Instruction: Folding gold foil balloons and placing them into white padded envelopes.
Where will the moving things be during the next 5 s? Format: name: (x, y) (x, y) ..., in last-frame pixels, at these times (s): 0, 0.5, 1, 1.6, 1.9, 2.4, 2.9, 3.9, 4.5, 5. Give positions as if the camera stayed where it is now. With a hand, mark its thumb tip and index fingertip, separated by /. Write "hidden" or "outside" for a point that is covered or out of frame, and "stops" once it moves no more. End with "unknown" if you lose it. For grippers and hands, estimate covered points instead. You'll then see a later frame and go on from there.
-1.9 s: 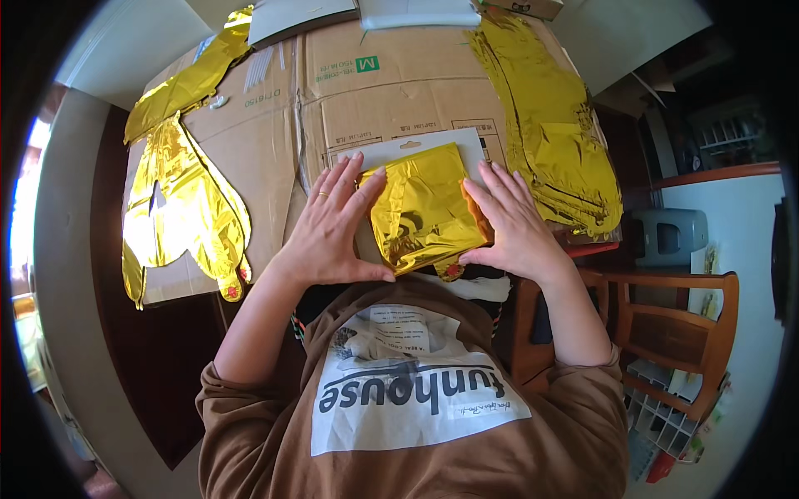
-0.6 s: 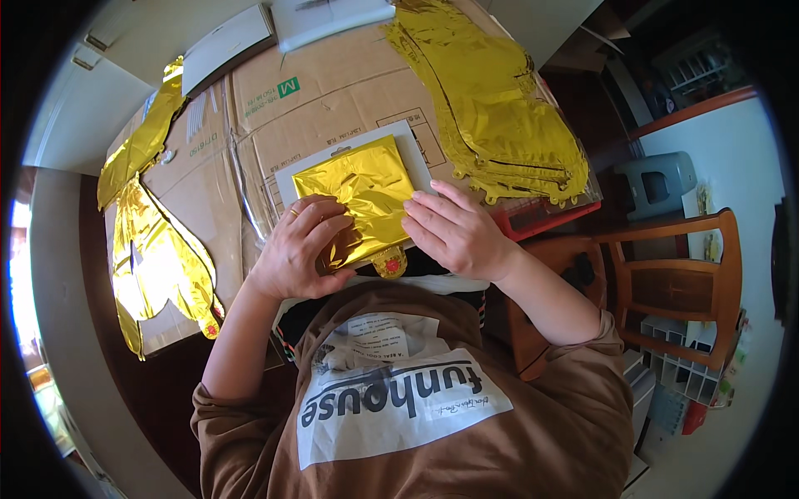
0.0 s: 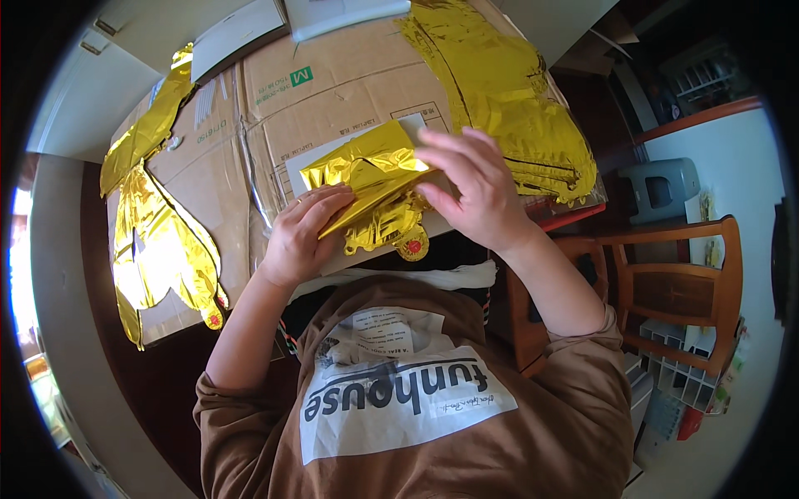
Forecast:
folded gold foil balloon: (368, 187) (371, 184) (358, 159) (361, 155) (355, 157) (357, 167) (365, 169) (362, 165) (369, 186) (373, 186)
small white ribbon bundle: (174, 142) (174, 142) (174, 142) (174, 142) (174, 142) (174, 142) (209, 181) hidden hidden hidden
left hand: (340, 222)/(346, 194) (327, 196)/(335, 171) (319, 181)/(320, 161) (319, 179)/(322, 161) (328, 199)/(336, 169) (358, 213)/(361, 192) (349, 220)/(360, 194) (333, 209)/(344, 182) (346, 269)/(345, 210) (362, 224)/(325, 137)
right hand: (427, 184)/(426, 163) (423, 239)/(411, 224) (382, 172)/(383, 159) (375, 221)/(369, 192) (371, 216)/(363, 185) (190, 143)/(191, 133) (219, 170)/(221, 166) (378, 225)/(367, 194) (455, 191)/(448, 178) (382, 143)/(370, 122)

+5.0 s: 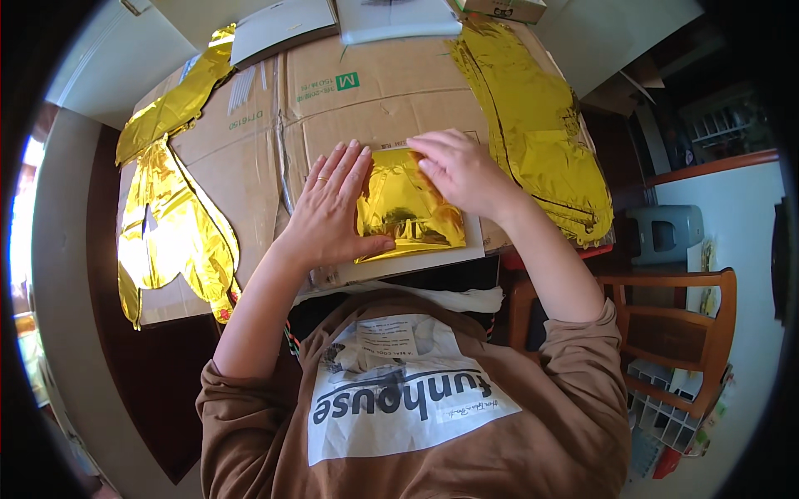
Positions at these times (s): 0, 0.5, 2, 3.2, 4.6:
left hand: (389, 241)/(365, 149) (416, 248)/(378, 161) (411, 262)/(370, 178) (413, 260)/(391, 172) (333, 244)/(312, 168)

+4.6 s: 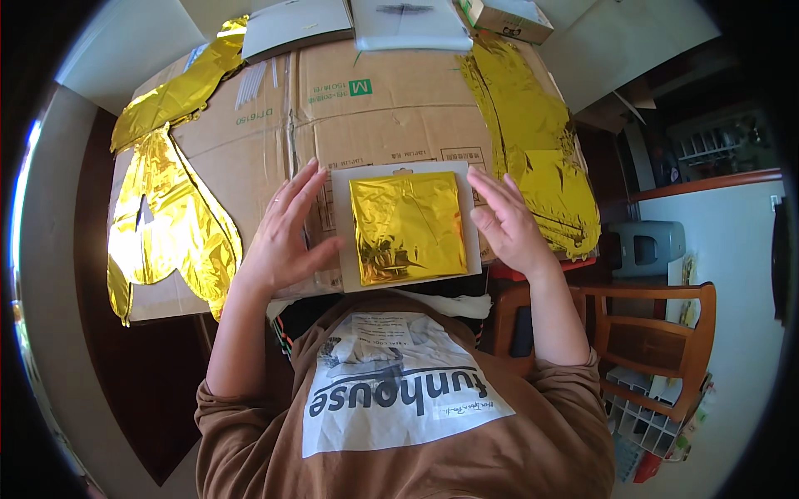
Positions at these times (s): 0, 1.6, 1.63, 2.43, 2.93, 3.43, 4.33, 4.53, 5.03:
folded gold foil balloon: (408, 227) (408, 227) (408, 227) (408, 227) (408, 227) (408, 227) (455, 288) (409, 284) (433, 261)
white backing card with hang hole: (406, 226) (406, 226) (406, 226) (406, 226) (406, 226) (406, 226) (449, 286) (403, 291) (429, 265)
clear plastic bag with warning text: hidden hidden hidden (382, 15) (409, 100) (409, 116) (381, 169) (383, 193) (380, 203)
left hand: (340, 248)/(323, 171) (374, 214)/(361, 145) (373, 204)/(365, 141) (372, 69)/(375, 24) (357, 88)/(357, 84) (355, 102)/(352, 99) (360, 175)/(359, 169) (367, 200)/(367, 193) (355, 214)/(354, 211)
right hand: (471, 212)/(471, 173) (449, 81)/(446, 73) (443, 61)/(445, 57) (396, 42)/(408, 43) (464, 203)/(475, 180) (476, 301)/(511, 264) (490, 324)/(483, 313) (467, 306)/(456, 293) (468, 304)/(467, 292)

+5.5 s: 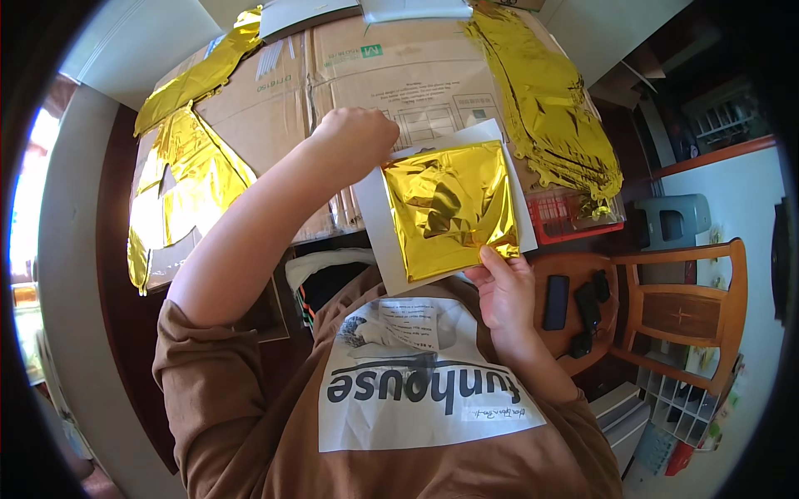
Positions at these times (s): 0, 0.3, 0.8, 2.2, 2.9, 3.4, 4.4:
folded gold foil balloon: (449, 208) (438, 208) (425, 215) (433, 207) (418, 203) (413, 204) (402, 201)
white backing card with hang hole: (443, 207) (433, 208) (420, 216) (431, 206) (417, 203) (412, 202) (401, 203)
clear plastic bag with warning text: (406, 125) (401, 127) (415, 130) (391, 123) (373, 128) (356, 123) (350, 134)
left hand: (368, 149)/(370, 145) (362, 143)/(370, 138) (366, 142)/(375, 137) (362, 162)/(370, 154) (326, 175)/(328, 173) (322, 188)/(330, 176) (320, 213)/(334, 189)
right hand: (486, 248)/(482, 240) (474, 245)/(469, 236) (465, 249)/(461, 239) (471, 236)/(467, 226) (455, 234)/(453, 228) (448, 236)/(447, 227) (447, 222)/(435, 217)

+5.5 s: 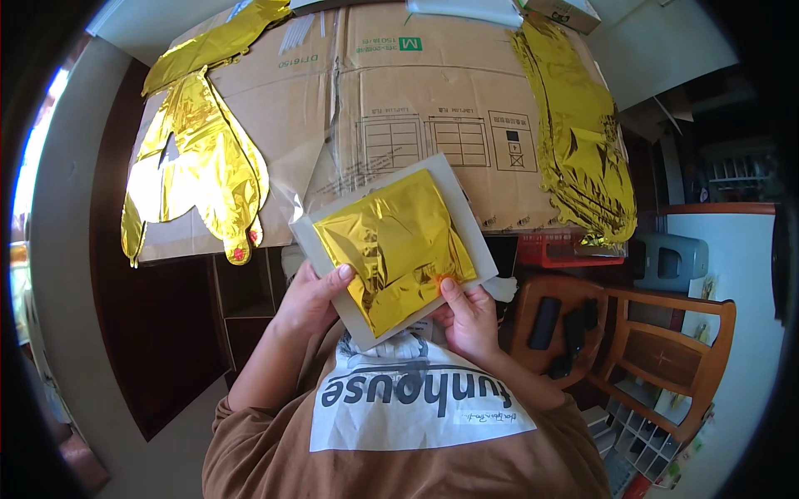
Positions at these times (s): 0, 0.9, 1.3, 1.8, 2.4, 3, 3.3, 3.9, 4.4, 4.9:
folded gold foil balloon: (395, 249) (416, 260) (409, 219) (408, 223) (417, 173) (413, 163) (411, 169) (416, 223) (417, 253) (414, 288)
white backing card with hang hole: (392, 249) (412, 261) (405, 221) (406, 223) (414, 173) (412, 165) (409, 171) (415, 226) (414, 255) (412, 283)
clear plastic bag with warning text: (368, 206) (405, 232) (402, 196) (404, 200) (404, 147) (405, 146) (402, 151) (414, 206) (413, 238) (412, 280)
left hand: (346, 272)/(363, 242) (366, 340)/(354, 244) (366, 297)/(331, 229) (355, 282)/(333, 222) (383, 219)/(390, 198) (377, 212)/(385, 200) (363, 250)/(331, 203) (365, 294)/(343, 262) (344, 280)/(348, 259) (344, 337)/(328, 278)
right hand: (449, 281)/(434, 270) (482, 248)/(468, 243) (482, 257)/(495, 201) (475, 268)/(480, 217) (450, 253)/(442, 219) (436, 237)/(426, 213) (465, 231)/(482, 159) (485, 270)/(510, 229) (483, 274)/(472, 267) (478, 329)/(466, 312)

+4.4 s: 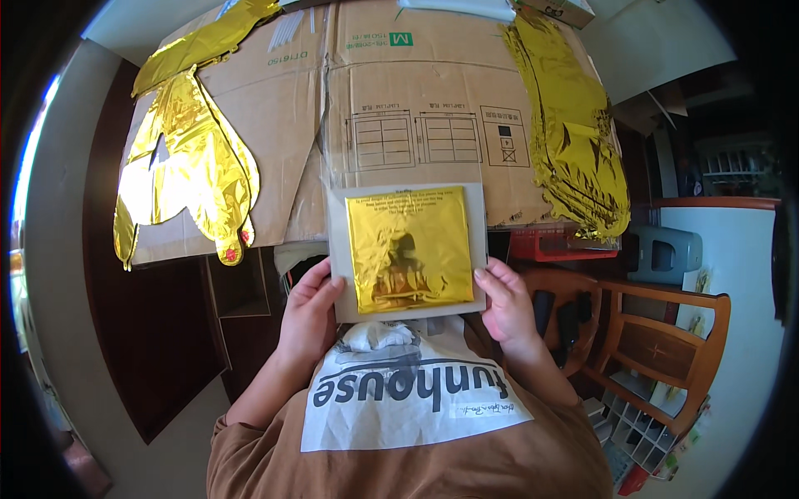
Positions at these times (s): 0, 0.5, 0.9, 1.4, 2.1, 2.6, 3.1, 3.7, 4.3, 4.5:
folded gold foil balloon: (409, 249) (408, 285) (410, 243) (410, 211) (435, 149) (431, 142) (431, 146) (420, 141) (415, 143) (384, 142)
white backing card with hang hole: (407, 252) (405, 280) (406, 240) (407, 207) (432, 145) (429, 138) (428, 143) (419, 137) (407, 140) (378, 139)
clear plastic bag with warning text: (406, 235) (405, 277) (406, 239) (407, 211) (432, 151) (429, 146) (428, 150) (419, 142) (407, 143) (377, 143)
left hand: (337, 278)/(341, 256) (338, 335)/(321, 276) (345, 313)/(327, 257) (345, 267)/(347, 254) (376, 211)/(370, 170) (378, 204)/(366, 164) (376, 198)/(380, 190) (380, 204)/(383, 195) (404, 214)/(411, 190) (406, 214)/(407, 191)
right hand: (477, 270)/(465, 263) (472, 324)/(460, 308) (471, 301)/(466, 266) (475, 256)/(464, 246) (495, 199)/(492, 188) (488, 197)/(485, 205) (443, 242)/(444, 221) (426, 239)/(428, 205) (319, 33)/(334, 31) (318, 32)/(332, 26)

